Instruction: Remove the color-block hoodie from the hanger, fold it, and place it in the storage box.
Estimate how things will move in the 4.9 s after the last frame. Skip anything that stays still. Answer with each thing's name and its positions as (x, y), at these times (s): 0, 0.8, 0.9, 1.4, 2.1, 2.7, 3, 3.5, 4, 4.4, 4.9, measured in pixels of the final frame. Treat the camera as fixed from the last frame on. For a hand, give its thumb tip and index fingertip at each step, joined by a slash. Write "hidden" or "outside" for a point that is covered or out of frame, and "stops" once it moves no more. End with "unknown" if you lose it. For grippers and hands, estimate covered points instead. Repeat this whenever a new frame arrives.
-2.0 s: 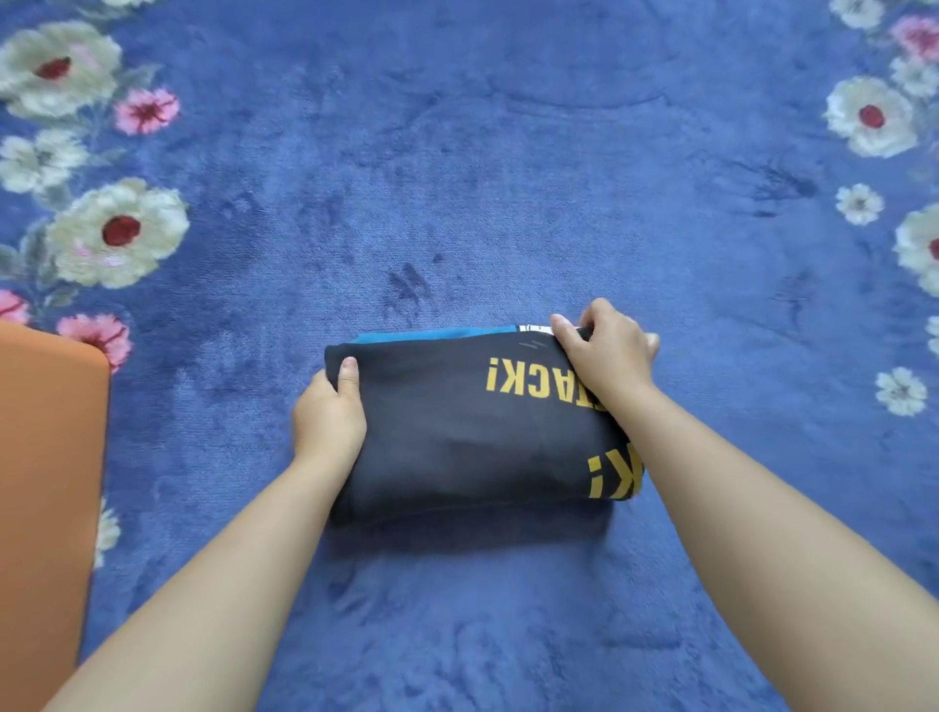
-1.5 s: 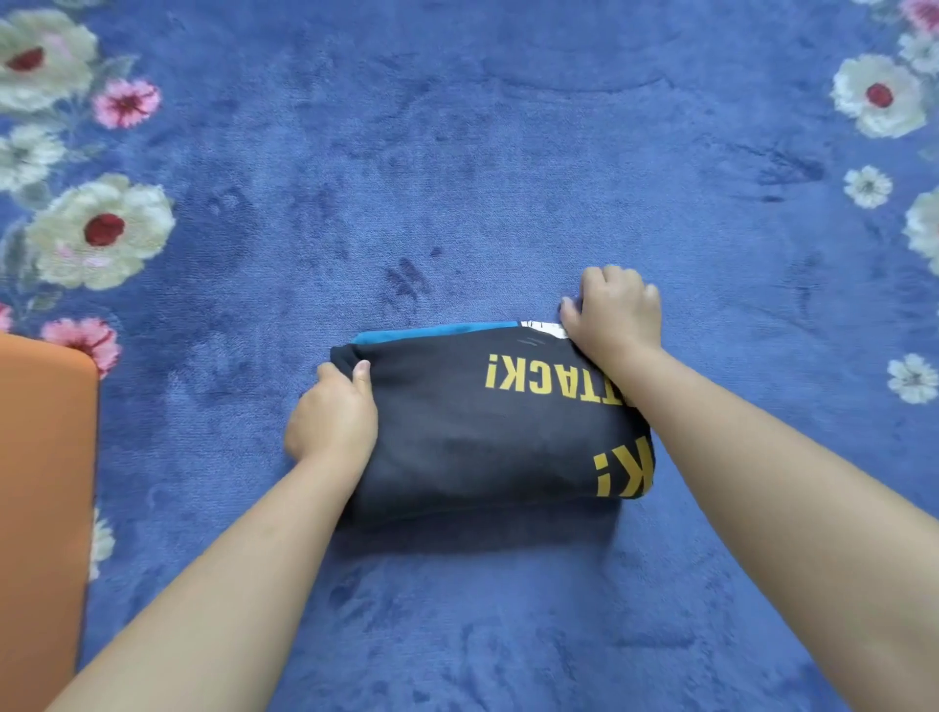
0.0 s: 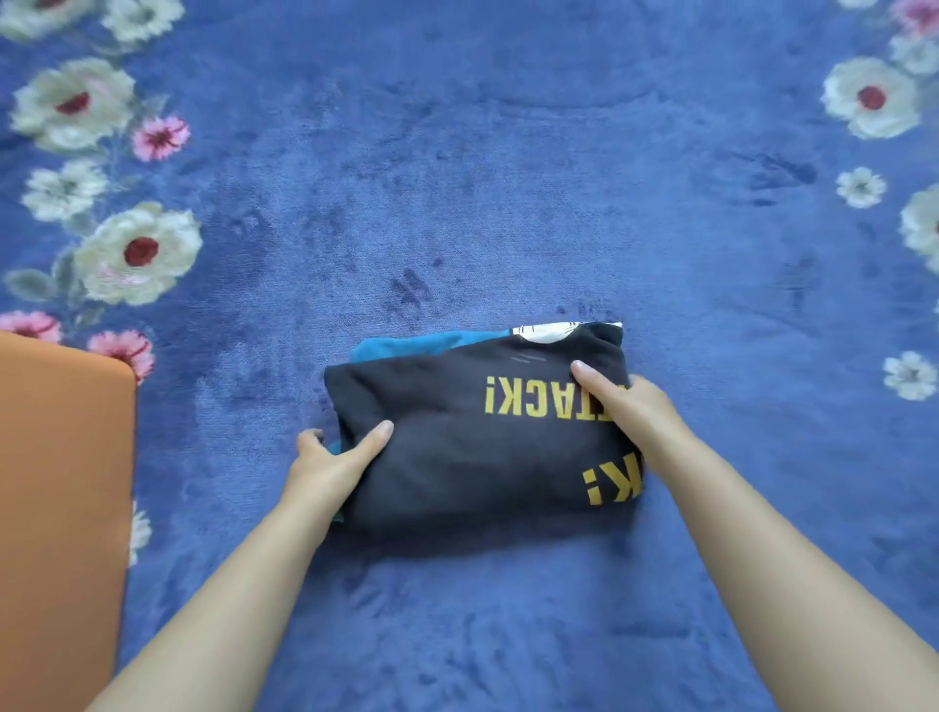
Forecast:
black and blue hoodie with yellow lettering: (484, 433) (317, 533) (104, 610) hidden outside outside outside outside outside outside outside
left hand: (384, 420)/(320, 424) (149, 536)/(168, 499) outside outside outside outside outside outside outside outside unknown
right hand: (568, 366)/(575, 392) (545, 378)/(520, 368) (503, 327)/(451, 375) outside outside outside outside outside outside outside unknown

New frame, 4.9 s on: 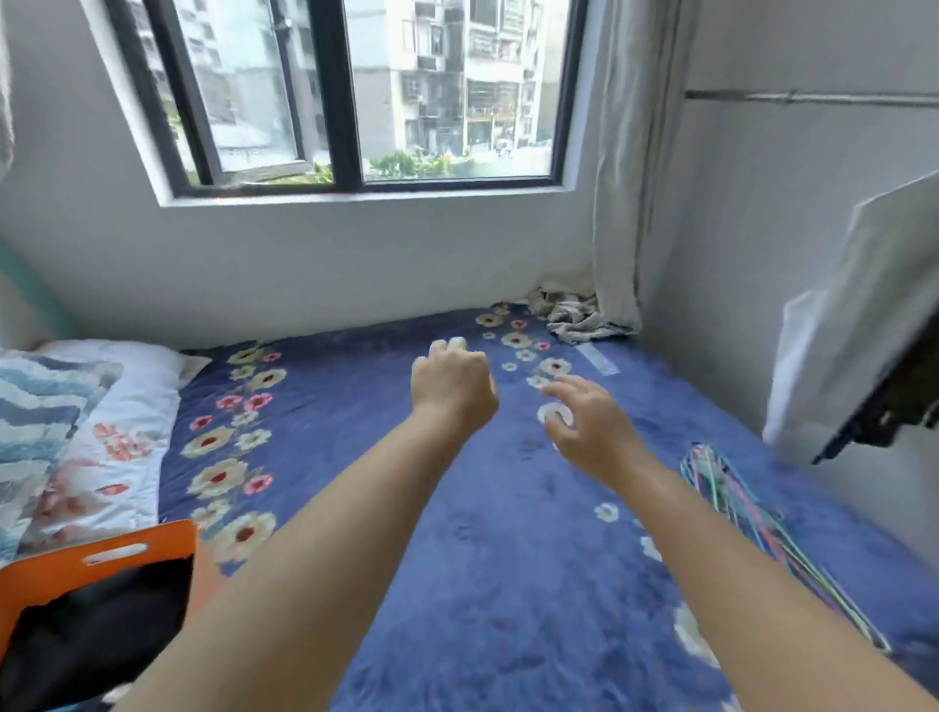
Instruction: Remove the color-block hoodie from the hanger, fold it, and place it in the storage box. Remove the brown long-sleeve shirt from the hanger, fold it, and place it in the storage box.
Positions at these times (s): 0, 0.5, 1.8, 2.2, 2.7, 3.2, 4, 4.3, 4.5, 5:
brown long-sleeve shirt: (895, 393) (895, 393) outside outside outside outside outside outside outside outside
lime green clothes hanger: hidden outside outside outside outside outside outside outside (938, 131) (865, 139)
left hand: (478, 370)/(468, 370) outside/(930, 214) outside outside outside outside outside outside outside (922, 159)/(920, 196)
right hand: (540, 407)/(537, 384) outside outside outside outside outside outside outside outside outside

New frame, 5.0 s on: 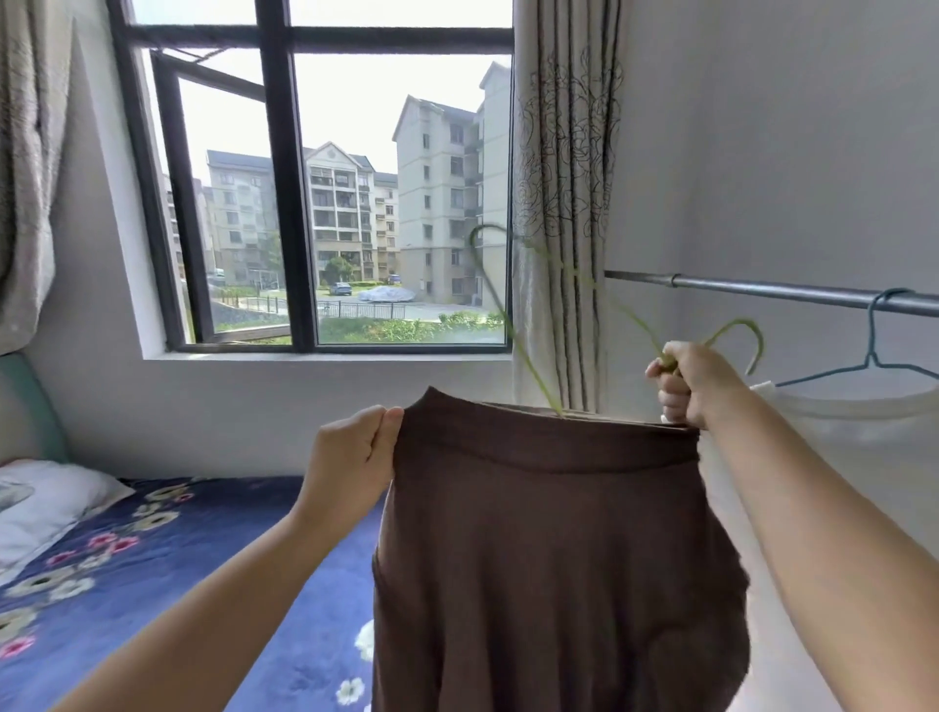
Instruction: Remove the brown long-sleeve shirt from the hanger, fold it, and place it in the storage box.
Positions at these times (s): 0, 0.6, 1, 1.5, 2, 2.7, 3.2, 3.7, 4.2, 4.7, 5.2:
brown long-sleeve shirt: (550, 573) (400, 505) (405, 553) (460, 642) (410, 584) (371, 567) (331, 639) outside outside outside outside
lime green clothes hanger: (609, 345) (598, 358) (661, 471) outside outside outside outside outside outside hidden hidden
left hand: (388, 401)/(379, 452) (367, 306)/(392, 326) (401, 364)/(420, 381) (413, 492)/(426, 511) (386, 446)/(373, 473) (288, 401)/(267, 431) (198, 484)/(199, 440) outside outside outside outside
right hand: (656, 364)/(650, 373) (649, 318)/(647, 308) (635, 397)/(618, 405) outside (422, 617)/(439, 548) (416, 411)/(433, 405) (433, 459)/(456, 461) outside outside outside (233, 700)/(230, 711)

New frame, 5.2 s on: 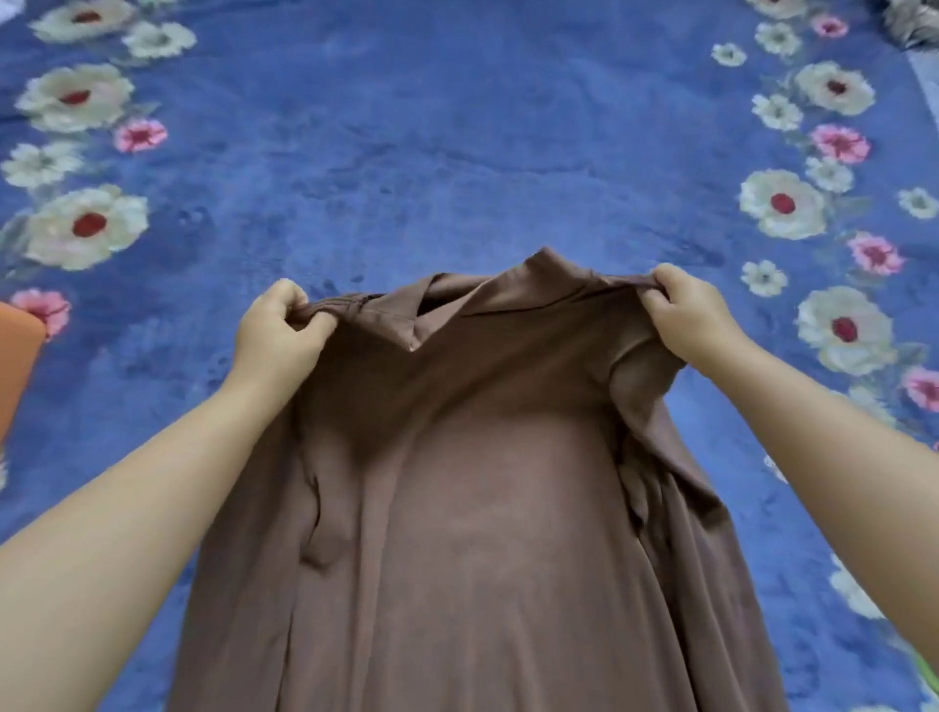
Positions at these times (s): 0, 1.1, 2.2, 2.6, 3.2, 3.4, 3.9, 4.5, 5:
brown long-sleeve shirt: (484, 529) (472, 486) (502, 556) (473, 556) (471, 509) (471, 502) (461, 496) (462, 490) (465, 485)
left hand: (335, 312)/(309, 321) (421, 361)/(400, 324) (429, 483)/(421, 444) (331, 446)/(321, 430) (376, 422)/(380, 425) (311, 385)/(335, 384) (296, 379)/(316, 386) (297, 373)/(304, 391) (331, 366)/(322, 375)
right hand: (645, 287)/(648, 303) (624, 384)/(655, 385) (789, 361)/(801, 347) (589, 446)/(575, 429) (649, 412)/(635, 411) (658, 445)/(646, 450) (648, 323)/(627, 328) (681, 303)/(679, 310) (638, 322)/(622, 332)

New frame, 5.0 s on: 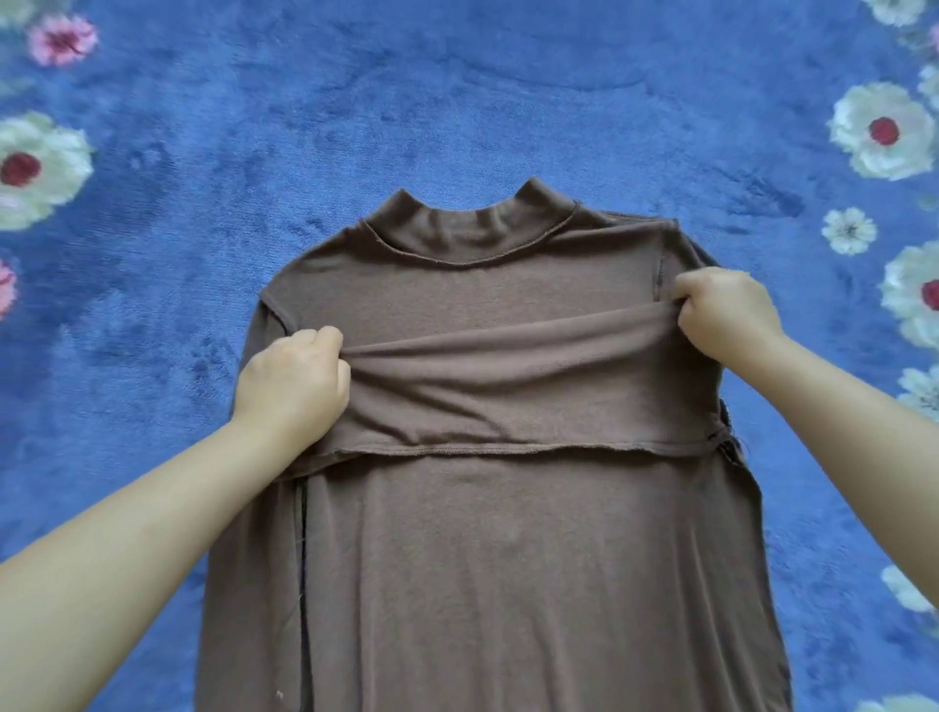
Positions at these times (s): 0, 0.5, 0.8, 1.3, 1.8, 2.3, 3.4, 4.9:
brown long-sleeve shirt: (491, 484) (494, 482) (494, 491) (501, 518) (503, 580) (532, 559) (510, 522) (519, 485)
left hand: (332, 352)/(321, 358) (367, 388)/(372, 345) (328, 432)/(373, 387) (273, 498)/(217, 453) (90, 548)/(85, 569) (350, 450)/(319, 389) (284, 479)/(284, 468) (261, 355)/(270, 351)
right hand: (698, 291)/(674, 300) (591, 387)/(601, 327) (649, 419)/(588, 379) (592, 499)/(544, 432) (560, 541)/(531, 473) (675, 526)/(654, 506) (715, 431)/(729, 399) (665, 348)/(664, 350)

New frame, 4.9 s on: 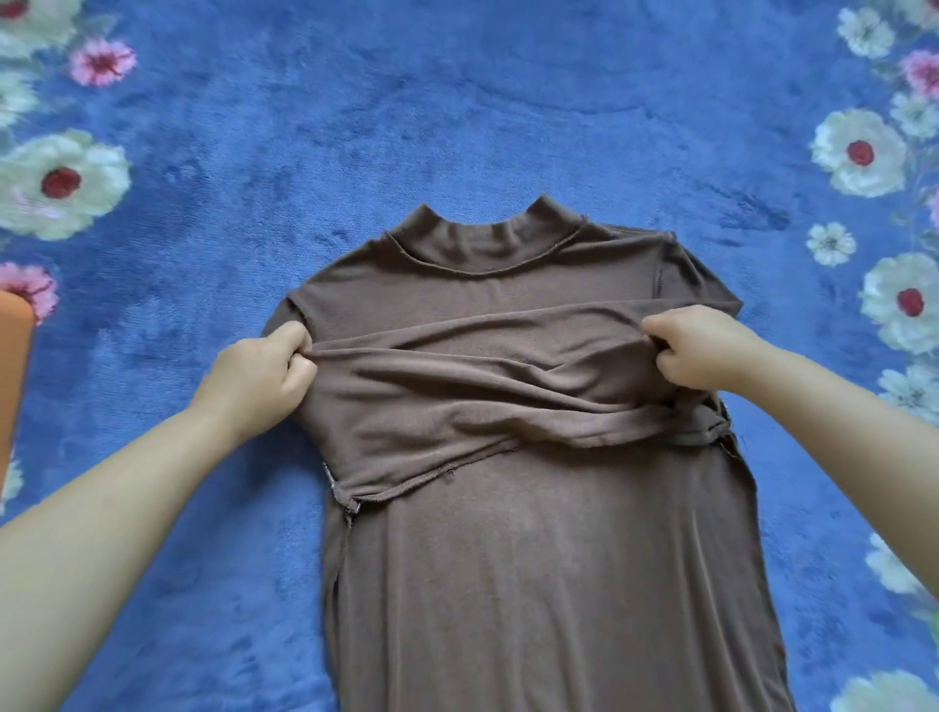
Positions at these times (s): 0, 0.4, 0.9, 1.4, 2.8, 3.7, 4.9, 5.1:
brown long-sleeve shirt: (536, 477) (529, 474) (537, 482) (525, 484) (519, 506) (535, 535) outside (558, 688)
left hand: (296, 357)/(300, 354) (280, 357)/(278, 347) (309, 464)/(319, 489) (281, 386)/(279, 360) (265, 495)/(273, 486) outside outside outside
right hand: (666, 350)/(667, 352) (688, 326)/(690, 307) (627, 348)/(626, 324) (625, 358)/(630, 344) (557, 459)/(539, 413) outside outside outside

